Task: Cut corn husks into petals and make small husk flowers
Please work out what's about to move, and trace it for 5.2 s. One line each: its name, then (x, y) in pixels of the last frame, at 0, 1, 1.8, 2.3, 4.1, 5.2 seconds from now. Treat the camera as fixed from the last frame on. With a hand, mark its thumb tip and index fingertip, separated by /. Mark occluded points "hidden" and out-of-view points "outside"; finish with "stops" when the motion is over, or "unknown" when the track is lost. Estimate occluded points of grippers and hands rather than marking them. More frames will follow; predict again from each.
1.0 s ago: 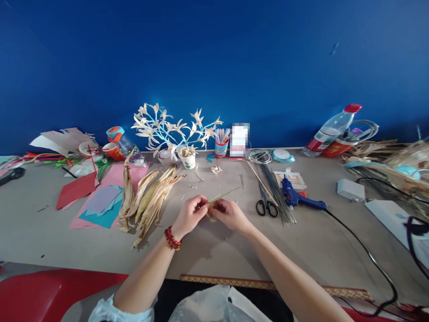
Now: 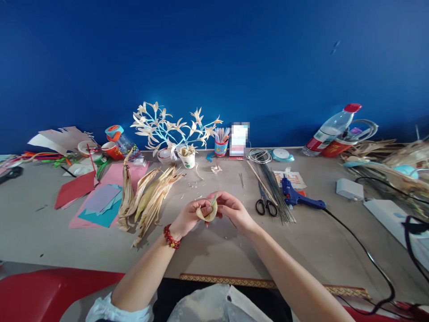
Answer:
pale yellow-green corn husk: (210, 214) (208, 202) (207, 203) (208, 204) (106, 223) hidden
thin corn husk strip: hidden hidden hidden hidden (242, 179) (207, 203)
left hand: (212, 207)/(210, 215) (210, 204)/(206, 210) (210, 207)/(208, 214) (209, 208)/(208, 214) (127, 230)/(124, 231) (206, 193)/(203, 199)
right hand: (214, 206)/(211, 203) (212, 208)/(213, 209) (215, 210)/(215, 213) (216, 212)/(217, 214) (241, 185)/(242, 187) (214, 214)/(214, 214)

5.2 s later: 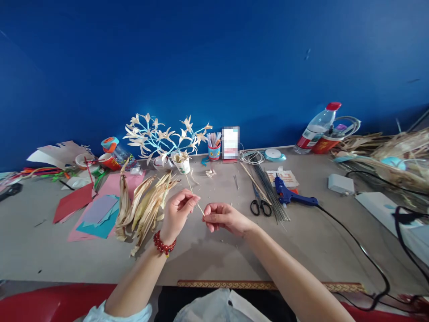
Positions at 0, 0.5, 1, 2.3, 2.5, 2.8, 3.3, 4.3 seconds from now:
thin corn husk strip: (199, 207) (196, 206) (200, 207) (213, 197) (213, 196) (212, 201) (206, 199) (212, 205)
left hand: (197, 197)/(195, 203) (186, 195)/(182, 202) (187, 202)/(185, 212) (200, 202)/(209, 196) (200, 200)/(204, 193) (209, 196)/(210, 199) (203, 198)/(209, 194) (205, 199)/(207, 201)
right hand: (206, 217)/(206, 218) (207, 214)/(212, 215) (218, 206)/(223, 208) (219, 202)/(217, 212) (217, 196)/(214, 204) (214, 202)/(211, 201) (212, 206)/(205, 201) (216, 198)/(212, 196)

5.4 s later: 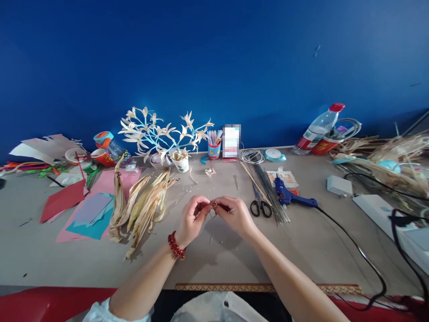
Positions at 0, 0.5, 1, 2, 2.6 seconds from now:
thin corn husk strip: (212, 209) (211, 208) (213, 209) (213, 205) (221, 201)
right hand: (216, 207)/(210, 209) (213, 206)/(208, 209) (217, 205)/(215, 202) (217, 200)/(217, 204) (239, 182)/(241, 186)

